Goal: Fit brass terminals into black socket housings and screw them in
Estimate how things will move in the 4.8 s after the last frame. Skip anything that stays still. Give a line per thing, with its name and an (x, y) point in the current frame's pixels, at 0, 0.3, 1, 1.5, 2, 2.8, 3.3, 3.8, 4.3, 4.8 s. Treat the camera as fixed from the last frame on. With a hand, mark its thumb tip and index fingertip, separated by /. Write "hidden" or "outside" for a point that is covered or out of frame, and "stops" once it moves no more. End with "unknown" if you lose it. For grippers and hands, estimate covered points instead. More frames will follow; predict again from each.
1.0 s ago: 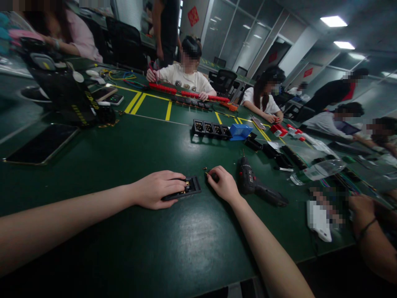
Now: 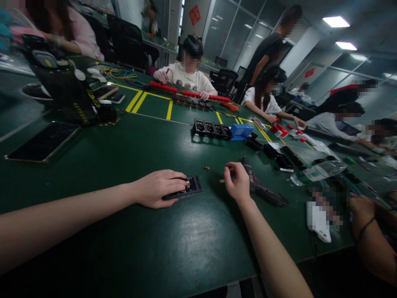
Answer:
small brass screw: (208, 168) (209, 170) (212, 177) (214, 183) (214, 184) (213, 184) (213, 184) (213, 180) hidden hidden
right hand: (226, 169)/(224, 165) (210, 176)/(207, 163) (223, 170)/(221, 168) (215, 179)/(221, 181) (211, 183)/(216, 187) (212, 180)/(215, 183) (221, 176)/(220, 172) (208, 178)/(217, 184) (209, 174)/(210, 168) (217, 176)/(212, 173)

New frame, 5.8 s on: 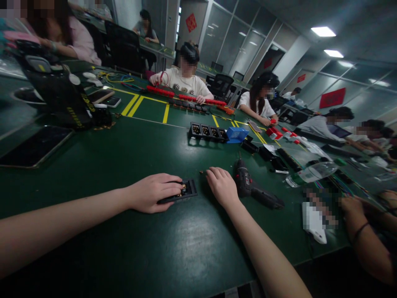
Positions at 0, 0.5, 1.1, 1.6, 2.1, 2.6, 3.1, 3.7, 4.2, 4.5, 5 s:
small brass screw: hidden hidden hidden (211, 175) (208, 175) (208, 175) (205, 176) (173, 190) hidden hidden hidden
left hand: (171, 203)/(183, 195) (171, 202)/(183, 195) (171, 203)/(183, 195) (171, 203)/(182, 195) (171, 203)/(181, 196) (172, 201)/(181, 194) (173, 202)/(181, 194) (173, 203)/(178, 195) stops
right hand: (207, 179)/(206, 172) (205, 179)/(206, 169) (211, 178)/(212, 176) (215, 177)/(216, 178) (214, 176)/(214, 177) (213, 176)/(212, 176) (211, 177)/(211, 178) (190, 188)/(187, 188) (183, 186)/(182, 189) (182, 186)/(182, 189) (233, 184)/(236, 187)

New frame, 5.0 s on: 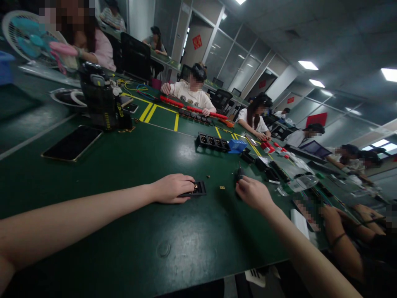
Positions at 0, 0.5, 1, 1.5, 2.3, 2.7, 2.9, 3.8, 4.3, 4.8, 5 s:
black cordless drill: (240, 176) (244, 188) (252, 196) (260, 227) (254, 224) (254, 222) (254, 223) stops
right hand: (237, 186)/(239, 189) (247, 198)/(247, 188) (247, 202)/(248, 196) (253, 244)/(242, 244) (244, 241)/(239, 246) stops

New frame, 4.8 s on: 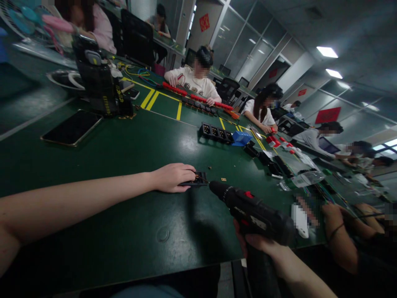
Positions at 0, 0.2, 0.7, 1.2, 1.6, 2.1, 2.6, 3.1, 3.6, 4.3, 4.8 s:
black cordless drill: (255, 218) (255, 218) (255, 219) (238, 198) (244, 184) (249, 183) stops
flat brass terminal: (223, 180) (223, 180) (223, 180) (223, 180) (223, 180) (224, 179) (223, 176) (221, 173) (220, 170) (221, 171) (221, 174)
right hand: (245, 235)/(239, 237) (245, 234)/(239, 236) (244, 236)/(234, 231) (236, 210)/(238, 199) (248, 194)/(248, 187) (230, 177)/(232, 176) (220, 165)/(220, 167) (212, 172)/(209, 169) (218, 171)/(217, 166) (221, 172)/(223, 173) (222, 174)/(226, 175)

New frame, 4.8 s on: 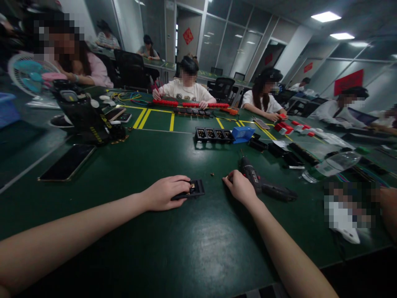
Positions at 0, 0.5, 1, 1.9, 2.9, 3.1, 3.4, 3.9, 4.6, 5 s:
flat brass terminal: (224, 178) (215, 176) (214, 175) (206, 188) (205, 190) (205, 189) (204, 188) (205, 187) hidden hidden
right hand: (225, 178)/(229, 178) (218, 177)/(215, 176) (218, 174)/(212, 172) (207, 190)/(205, 189) (204, 189)/(206, 189) (203, 190)/(206, 187) (201, 189)/(206, 186) (201, 189)/(207, 187) (203, 188)/(201, 187) (206, 185)/(204, 185)

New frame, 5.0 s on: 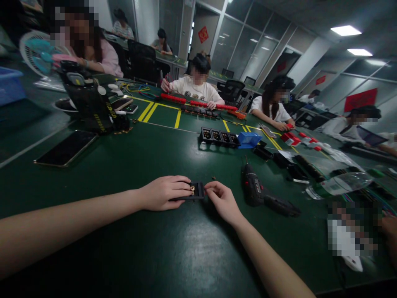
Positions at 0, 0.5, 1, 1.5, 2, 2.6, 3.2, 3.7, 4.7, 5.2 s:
black cordless drill: (260, 192) (260, 192) (260, 192) (260, 192) (260, 192) (260, 192) (260, 192) (260, 192) (253, 199) (275, 252)
small brass screw: (213, 178) (215, 179) (214, 178) (200, 188) (198, 190) (193, 190) (192, 188) hidden hidden hidden
right hand: (207, 189)/(205, 188) (217, 178)/(216, 179) (215, 178)/(215, 180) (204, 192)/(202, 189) (202, 194)/(201, 193) (196, 194)/(196, 193) (194, 193)/(196, 194) (232, 188)/(229, 185) (250, 208)/(253, 199) (271, 294)/(244, 262)

